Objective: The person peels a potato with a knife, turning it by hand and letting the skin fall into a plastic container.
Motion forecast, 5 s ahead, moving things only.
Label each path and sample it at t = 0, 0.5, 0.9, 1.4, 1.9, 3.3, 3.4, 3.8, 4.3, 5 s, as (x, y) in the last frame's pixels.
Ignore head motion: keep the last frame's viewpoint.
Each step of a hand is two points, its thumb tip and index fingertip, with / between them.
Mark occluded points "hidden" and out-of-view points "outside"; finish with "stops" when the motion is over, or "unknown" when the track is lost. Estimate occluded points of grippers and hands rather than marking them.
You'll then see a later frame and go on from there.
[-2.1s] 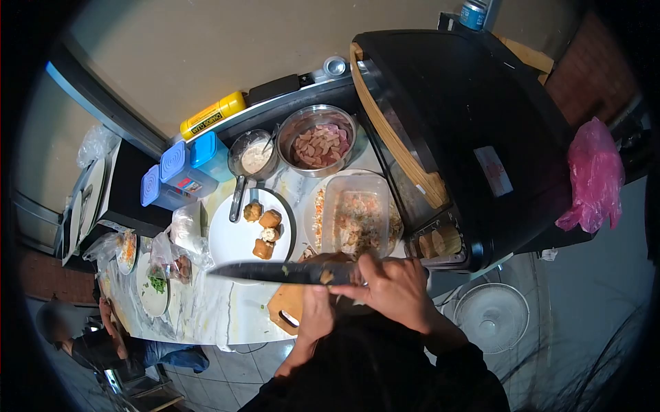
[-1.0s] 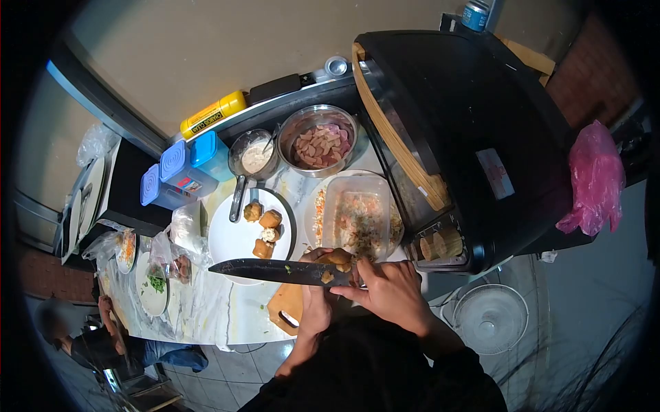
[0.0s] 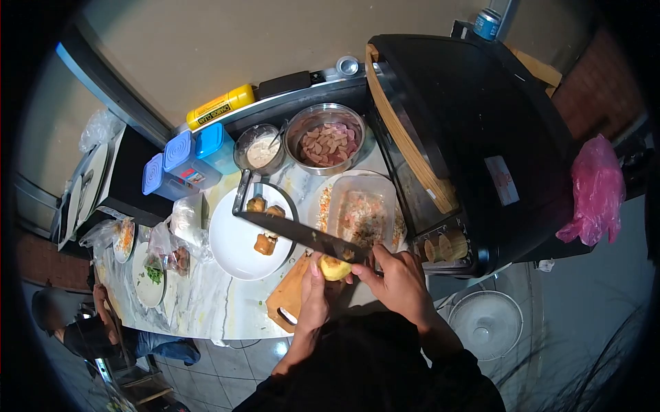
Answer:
large kitchen knife: (323, 242) (304, 285) (304, 282) (307, 284) (306, 290) (301, 295) (300, 294) (300, 296) (304, 295) (309, 298)
left hand: (311, 264)/(330, 245) (337, 273)/(335, 238) (314, 270)/(327, 238) (311, 252)/(333, 238) (300, 248)/(324, 238) (306, 256)/(323, 251) (304, 257)/(324, 252) (303, 256)/(323, 253) (304, 262)/(321, 261) (309, 259)/(324, 260)
right hand: (350, 267)/(372, 265) (333, 301)/(355, 283) (332, 298)/(358, 282) (331, 300)/(356, 271) (329, 305)/(349, 269) (323, 309)/(353, 281) (323, 310)/(352, 279) (324, 311)/(357, 288) (331, 309)/(363, 289) (334, 314)/(364, 289)

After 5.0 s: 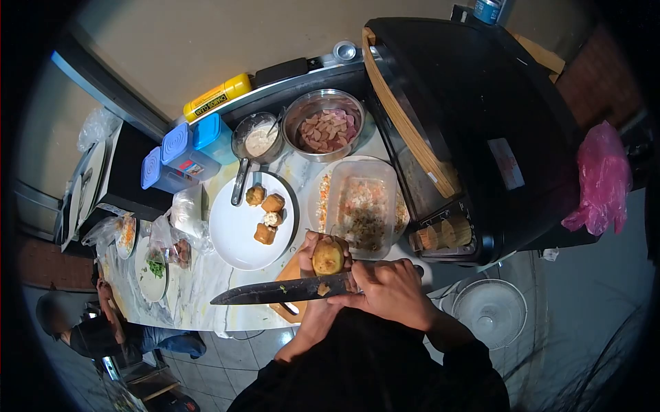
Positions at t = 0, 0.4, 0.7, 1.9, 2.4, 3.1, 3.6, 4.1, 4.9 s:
large kitchen knife: (307, 287) (305, 283) (306, 282) (308, 287) (307, 284) (308, 285) (312, 277) (309, 263) (311, 275)
potato: (327, 259) (333, 258) (336, 259) (336, 261) (339, 261) (338, 259) (340, 257) (340, 280) (338, 248)
left hand: (307, 247)/(322, 248) (312, 244)/(328, 246) (313, 246)/(329, 250) (321, 242)/(332, 249) (316, 247)/(331, 250) (316, 250)/(330, 249) (311, 245)/(331, 246) (330, 245)/(334, 250) (326, 252)/(334, 238)
right hand: (334, 304)/(364, 277) (333, 296)/(363, 268) (334, 297)/(367, 272) (336, 305)/(366, 276) (335, 299)/(368, 272) (337, 298)/(374, 277) (338, 294)/(371, 270) (335, 284)/(366, 261) (338, 291)/(364, 268)

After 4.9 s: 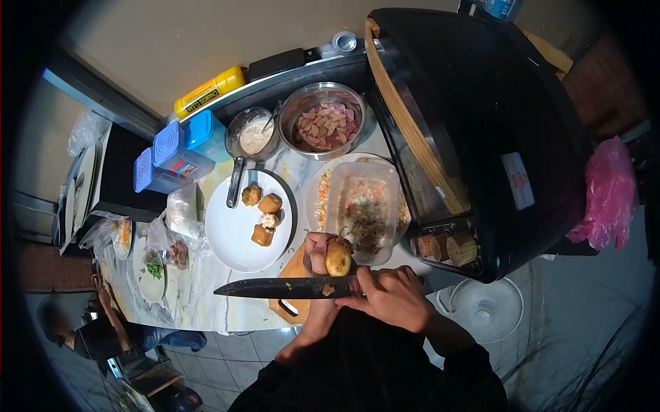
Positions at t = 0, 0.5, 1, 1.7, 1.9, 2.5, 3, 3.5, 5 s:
left hand: (326, 263)/(335, 248) (330, 263)/(326, 256) (318, 251)/(318, 251) (317, 252)/(326, 248) (317, 252)/(324, 251) (320, 253)/(328, 249) (317, 254)/(329, 254) (319, 260)/(325, 252) (321, 252)/(335, 249)

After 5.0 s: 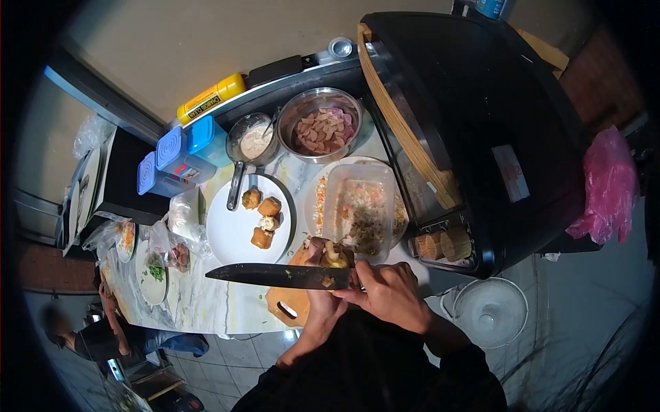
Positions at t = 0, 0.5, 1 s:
potato: (336, 259) (339, 262) (338, 288)
left hand: (316, 251)/(330, 248) (316, 250)/(331, 250) (329, 263)/(334, 259)

